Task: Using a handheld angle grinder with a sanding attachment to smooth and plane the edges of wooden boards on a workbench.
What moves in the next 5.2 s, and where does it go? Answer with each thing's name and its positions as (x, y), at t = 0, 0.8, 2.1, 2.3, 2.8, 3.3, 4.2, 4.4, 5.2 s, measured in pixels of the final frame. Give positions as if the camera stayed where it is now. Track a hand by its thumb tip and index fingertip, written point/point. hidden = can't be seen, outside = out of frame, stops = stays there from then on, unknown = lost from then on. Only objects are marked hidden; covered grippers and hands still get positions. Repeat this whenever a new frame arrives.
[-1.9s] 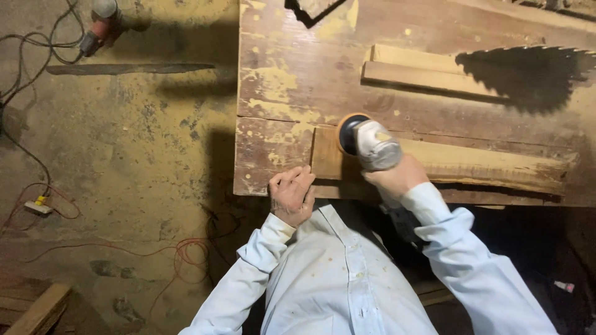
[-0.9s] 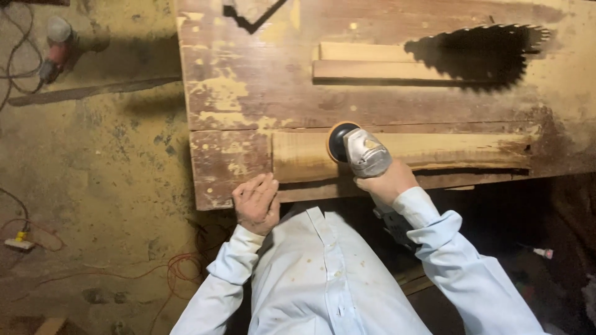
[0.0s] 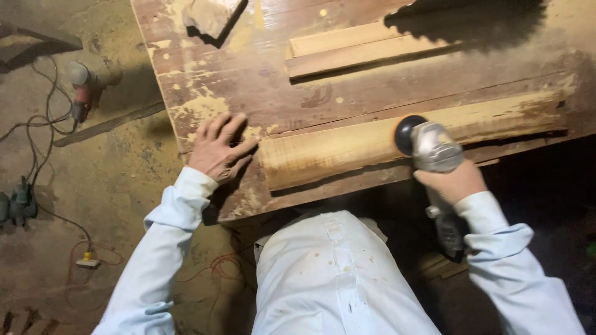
silver angle grinder with orange sanding disc: (436, 158) (316, 178) (389, 147) (362, 148) (301, 153) (309, 159) (535, 158) (508, 158) (357, 151)
left hand: (248, 156)/(257, 139) (246, 153)/(260, 138) (243, 158)/(248, 139) (244, 174)/(248, 157) (255, 197)/(257, 179) (257, 196)/(257, 180) (276, 164)/(268, 156) (275, 164)/(268, 163) (262, 183)/(260, 173)
right hand: (417, 177)/(430, 170) (289, 202)/(324, 188) (368, 165)/(388, 158) (336, 171)/(364, 162) (272, 176)/(312, 168) (286, 183)/(318, 170) (508, 167)/(518, 169) (484, 168)/(496, 171) (332, 176)/(359, 161)

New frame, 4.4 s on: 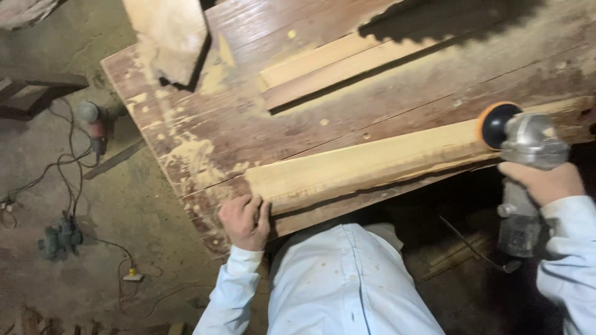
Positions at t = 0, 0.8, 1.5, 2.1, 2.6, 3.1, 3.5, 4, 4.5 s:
silver angle grinder with orange sanding disc: (529, 154) (351, 174) (288, 190) (306, 192) (423, 167) outside outside outside (499, 216)
long pale wooden board with bark edge: (410, 155) (410, 155) (410, 155) (410, 155) (410, 155) (410, 155) (437, 146) (454, 121) (413, 128)
left hand: (268, 199)/(261, 199) (259, 217)/(256, 208) (265, 227)/(261, 215) (264, 227)/(263, 216) (276, 216)/(266, 216) (280, 211)/(259, 203) (304, 226)/(280, 176) (297, 210)/(281, 209) (264, 210)/(266, 199)
right hand: (501, 168)/(516, 168) (328, 203)/(355, 181) (264, 221)/(298, 195) (283, 222)/(318, 199) (399, 188)/(420, 178) (588, 146)/(595, 153) outside outside (469, 241)/(484, 231)

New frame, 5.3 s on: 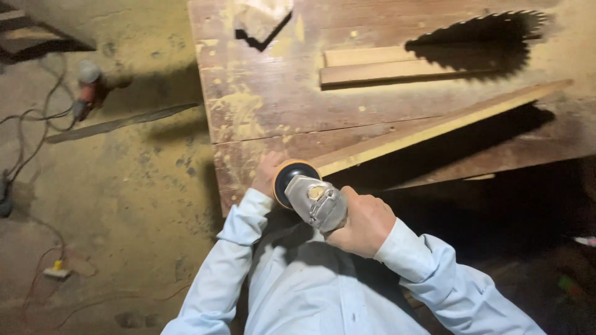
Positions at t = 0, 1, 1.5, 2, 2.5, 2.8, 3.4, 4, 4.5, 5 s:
silver angle grinder with orange sanding disc: (317, 203) (479, 144) (426, 152) (379, 163) (319, 190) (325, 202) (425, 166) (515, 142) (462, 140) (366, 165)
long pale wooden board with bark edge: (433, 127) (418, 134) (434, 127) (427, 128) (431, 130) (433, 125) (430, 127) (426, 129) stops
right hand: (327, 236)/(343, 211) (461, 166)/(467, 158) (407, 180)/(421, 164) (368, 196)/(385, 174) (322, 224)/(344, 199) (330, 233)/(350, 212) (408, 195)/(426, 181) (493, 152)/(499, 154) (444, 161)/(452, 157) (354, 197)/(374, 176)

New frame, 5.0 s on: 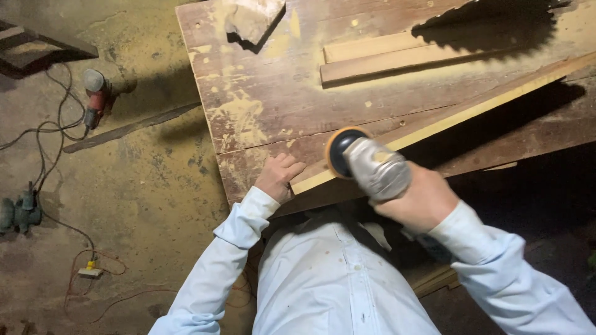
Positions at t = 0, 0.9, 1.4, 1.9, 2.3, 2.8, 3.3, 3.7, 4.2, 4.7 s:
silver angle grinder with orange sanding disc: (376, 172) (430, 175) (585, 122) (499, 145) (471, 144) (575, 113) outside outside (502, 120) (407, 171)
long pale wooden board with bark edge: (440, 121) (449, 120) (453, 120) (473, 108) (462, 111) (456, 115) (454, 114) (454, 116) (467, 114) (468, 111)
left hand: (306, 181)/(296, 176) (305, 184)/(304, 174) (306, 188)/(306, 166) (313, 171)/(319, 175) (312, 171)/(316, 180) (319, 170)/(314, 181) (323, 172)/(314, 179) (315, 171)/(317, 178) (316, 174)/(320, 178) (310, 180)/(321, 178)
right hand: (365, 209)/(386, 182) (421, 206)/(438, 186) (557, 141)/(564, 136) (509, 178)/(500, 166) (478, 174)/(485, 160) (564, 136)/(563, 135) outside (590, 104)/(591, 106) (502, 150)/(503, 137) (429, 198)/(441, 179)

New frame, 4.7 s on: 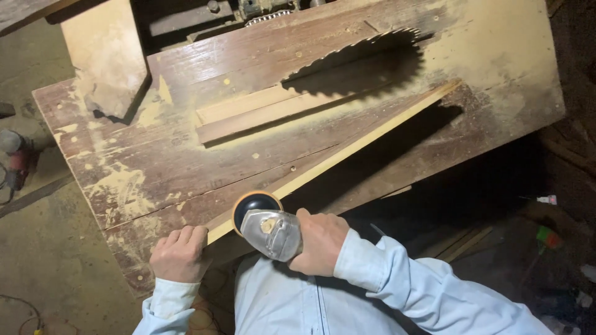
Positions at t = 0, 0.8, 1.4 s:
silver angle grinder with orange sanding disc: (270, 232) (411, 153) (500, 109)
left hand: (191, 246)/(199, 244) (208, 233)/(199, 241) (206, 235)/(194, 237)
right hand: (290, 257)/(306, 234) (401, 179)/(409, 171) (480, 124)/(488, 121)

